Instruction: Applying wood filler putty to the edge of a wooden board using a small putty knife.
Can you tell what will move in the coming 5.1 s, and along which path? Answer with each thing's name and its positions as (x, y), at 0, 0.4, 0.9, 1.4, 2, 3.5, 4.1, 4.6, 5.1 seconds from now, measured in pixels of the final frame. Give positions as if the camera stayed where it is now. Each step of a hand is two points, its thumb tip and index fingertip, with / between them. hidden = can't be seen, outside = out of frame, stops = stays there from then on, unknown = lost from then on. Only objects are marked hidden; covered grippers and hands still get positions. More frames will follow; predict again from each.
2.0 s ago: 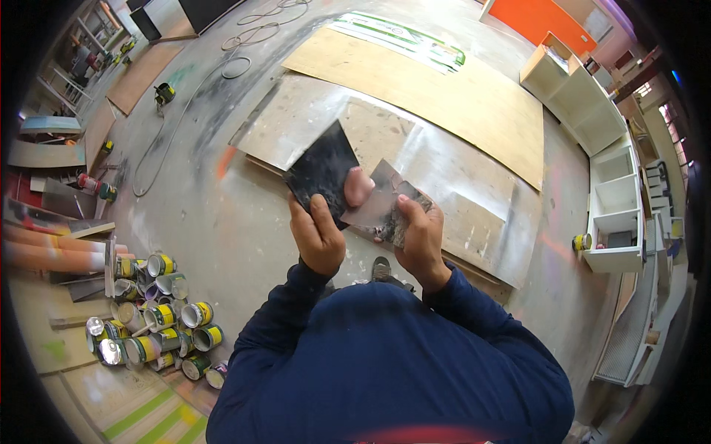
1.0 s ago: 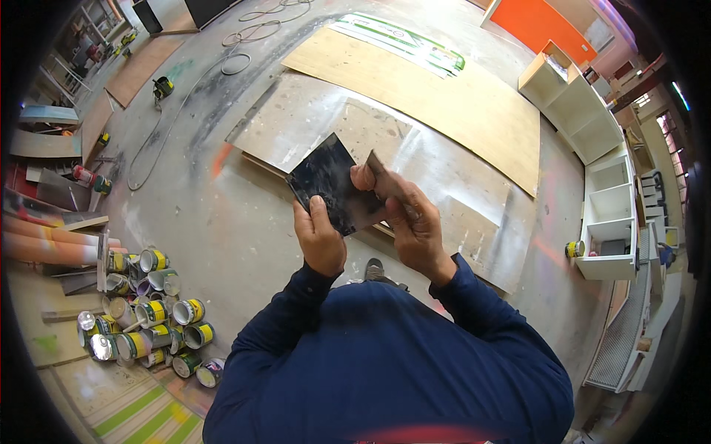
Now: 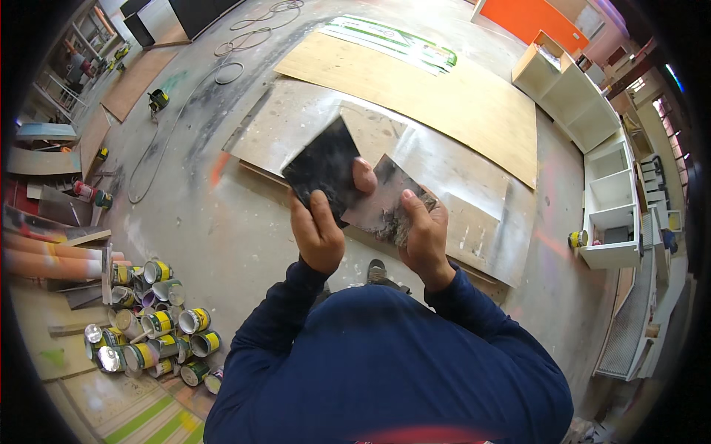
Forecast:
large black metal putty plate: (327, 171) (335, 189) (313, 184) (332, 189) (305, 168) (365, 200) (268, 207) (183, 250) (161, 236)
small metal putty scraper: (388, 201) (365, 194) (400, 185) (379, 195) (404, 208) (403, 191) (322, 181) (247, 257) (181, 215)
left hand: (314, 195)/(302, 178) (320, 197)/(330, 181) (294, 194)/(301, 178) (312, 198)/(319, 181) (287, 190)/(275, 174) (364, 218)/(350, 207) (253, 224)/(253, 206) (174, 267)/(174, 253) (154, 250)/(155, 238)
right hand: (408, 190)/(396, 181) (386, 217)/(374, 192) (411, 214)/(390, 192) (395, 224)/(372, 202) (422, 206)/(408, 192) (416, 181)/(403, 176) (331, 194)/(320, 173) (258, 264)/(238, 254) (205, 225)/(176, 228)

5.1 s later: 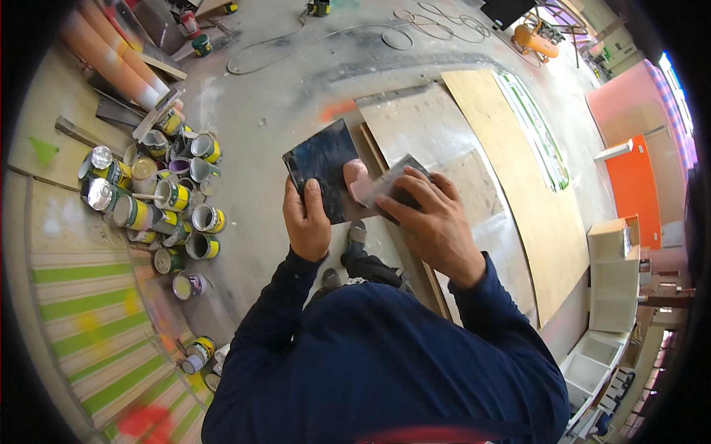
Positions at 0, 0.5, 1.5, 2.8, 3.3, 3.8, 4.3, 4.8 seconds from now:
large black metal putty plate: (331, 172) (345, 99) (325, 31) (372, 25) (385, 61) (399, 63) (400, 80) (386, 57)
small metal putty scraper: (396, 188) (388, 105) (382, 27) (395, 69) (442, 71) (419, 81) (437, 110) (393, 168)
left hand: (313, 180)/(314, 164) (329, 101)/(337, 89) (307, 32)/(318, 32) (352, 21)/(358, 20) (370, 53)/(384, 51) (380, 56)/(391, 53) (384, 66)/(395, 65) (372, 45)/(388, 50)
right hand: (410, 219)/(384, 198) (408, 139)/(384, 107) (396, 29)/(399, 23) (409, 72)/(411, 67) (443, 82)/(457, 73) (407, 92)/(425, 69) (421, 119)/(439, 106) (390, 171)/(399, 164)

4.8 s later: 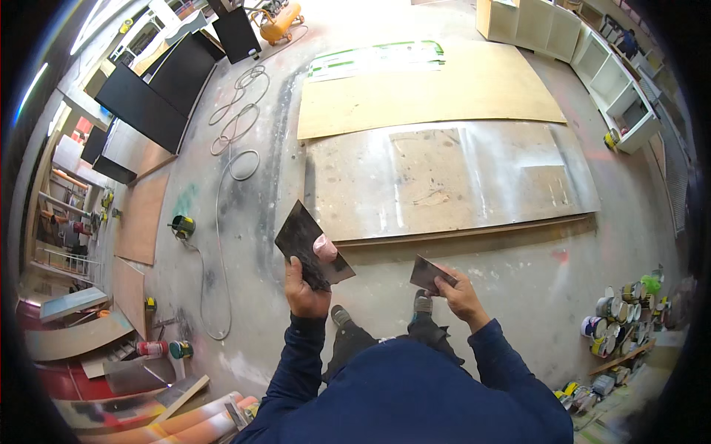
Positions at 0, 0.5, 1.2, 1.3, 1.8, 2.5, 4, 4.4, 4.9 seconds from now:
large black metal putty plate: (311, 246) (266, 257) (272, 271) (268, 265) (243, 244) (240, 242) (320, 234) stops
small metal putty scraper: (431, 276) (361, 304) (375, 337) (371, 341) (326, 307) (304, 298) (359, 241) (360, 237) (360, 233)
left hand: (292, 258)/(300, 240) (251, 259)/(264, 247) (256, 271)/(273, 266) (254, 267)/(272, 263) (232, 246)/(247, 240) (228, 241)/(240, 237) (311, 234)/(320, 233) stops
right hand: (434, 282)/(427, 268) (370, 312)/(369, 294) (406, 343)/(386, 326) (402, 347)/(382, 330) (347, 313)/(337, 300) (322, 301)/(313, 287) (369, 241)/(362, 236) (368, 232)/(362, 231) (367, 227)/(362, 227)

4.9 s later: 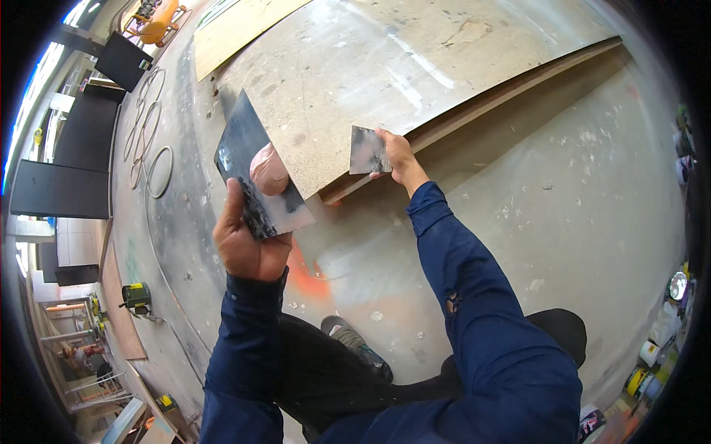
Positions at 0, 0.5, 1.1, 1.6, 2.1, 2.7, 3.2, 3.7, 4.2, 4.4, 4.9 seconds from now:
large black metal putty plate: (258, 170) (246, 173) (276, 135) (289, 130) (239, 145) (213, 169) (219, 164) (209, 175) stops
small metal putty scraper: (369, 151) (362, 143) (398, 130) (356, 148) (404, 187) (415, 164) (415, 168) (388, 179) (388, 180) (355, 191) (405, 167)
left hand: (225, 185)/(256, 164) (216, 189)/(242, 170) (250, 154)/(253, 135) (275, 151)/(275, 135) (210, 165)/(213, 149) (182, 189)/(190, 167) (186, 183)/(203, 160) (178, 195)/(194, 170) (175, 198)/(188, 174) stops
right hand: (379, 129)/(368, 138) (370, 119)/(361, 129) (402, 145)/(384, 117) (372, 185)/(336, 170) (401, 197)/(404, 180) (400, 173)/(412, 159) (411, 177)/(419, 162) (385, 187)/(392, 168) (374, 193)/(388, 177) (350, 201)/(358, 184) (397, 178)/(407, 158)

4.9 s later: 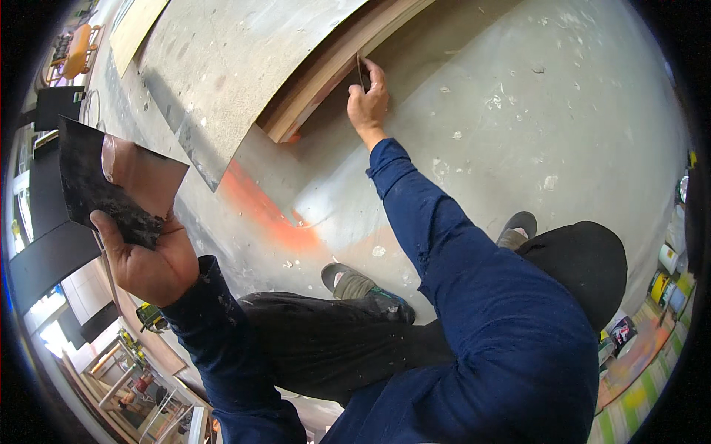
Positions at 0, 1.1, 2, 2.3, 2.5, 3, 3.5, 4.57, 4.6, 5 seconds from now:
large black metal putty plate: (119, 179) (126, 169) (123, 177) (123, 176) (123, 182) (122, 185) (146, 149) (287, 93) (296, 97) (335, 114)
small metal putty scraper: (362, 73) (351, 97) (318, 135) (268, 177) (344, 103) (328, 113) (273, 129) outside outside (415, 32)
left hand: (95, 224)/(100, 191) (98, 217)/(104, 178) (94, 231)/(94, 191) (95, 230)/(95, 192) (94, 233)/(95, 195) (94, 235)/(94, 197) (118, 191)/(128, 159) (235, 90)/(272, 73) (249, 90)/(287, 75) (305, 95)/(328, 79)
right hand: (355, 88)/(362, 63) (339, 113)/(353, 90) (308, 153)/(313, 130) (278, 186)/(274, 162) (337, 116)/(344, 92) (325, 126)/(327, 105) (278, 147)/(269, 116) outside outside (424, 5)/(407, 13)

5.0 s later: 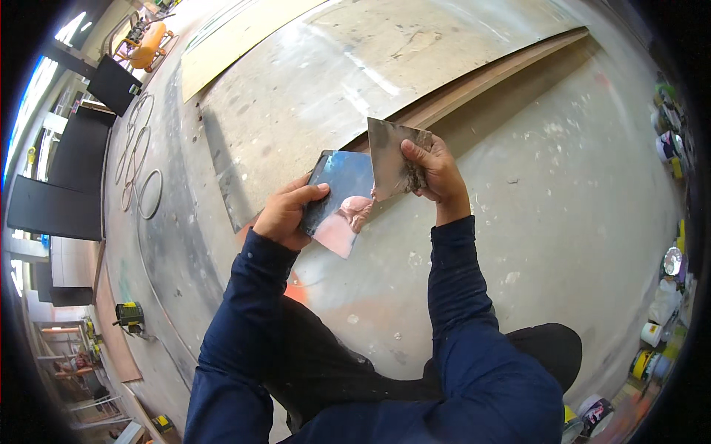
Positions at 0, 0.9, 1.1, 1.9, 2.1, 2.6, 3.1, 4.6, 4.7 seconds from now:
large black metal putty plate: (339, 201) (283, 145) (277, 147) (212, 175) (206, 179) (210, 179) (213, 175) stops
small metal putty scraper: (397, 157) (371, 160) (340, 163) (319, 222) (312, 216) (318, 215) (322, 209) (290, 221) (280, 231)
left hand: (324, 185)/(340, 178) (267, 153)/(270, 137) (262, 154)/(263, 140) (215, 199)/(196, 176) (208, 206)/(191, 185) (187, 194)/(191, 183) (189, 190)/(195, 178) (195, 192)/(201, 179) (199, 189)/(202, 178)
right hand: (404, 139)/(395, 143) (384, 171)/(363, 152) (357, 179)/(329, 166) (315, 229)/(322, 216) (304, 225)/(314, 211) (312, 223)/(321, 211) (314, 216)/(322, 204) (282, 230)/(293, 212) (280, 238)/(289, 219)

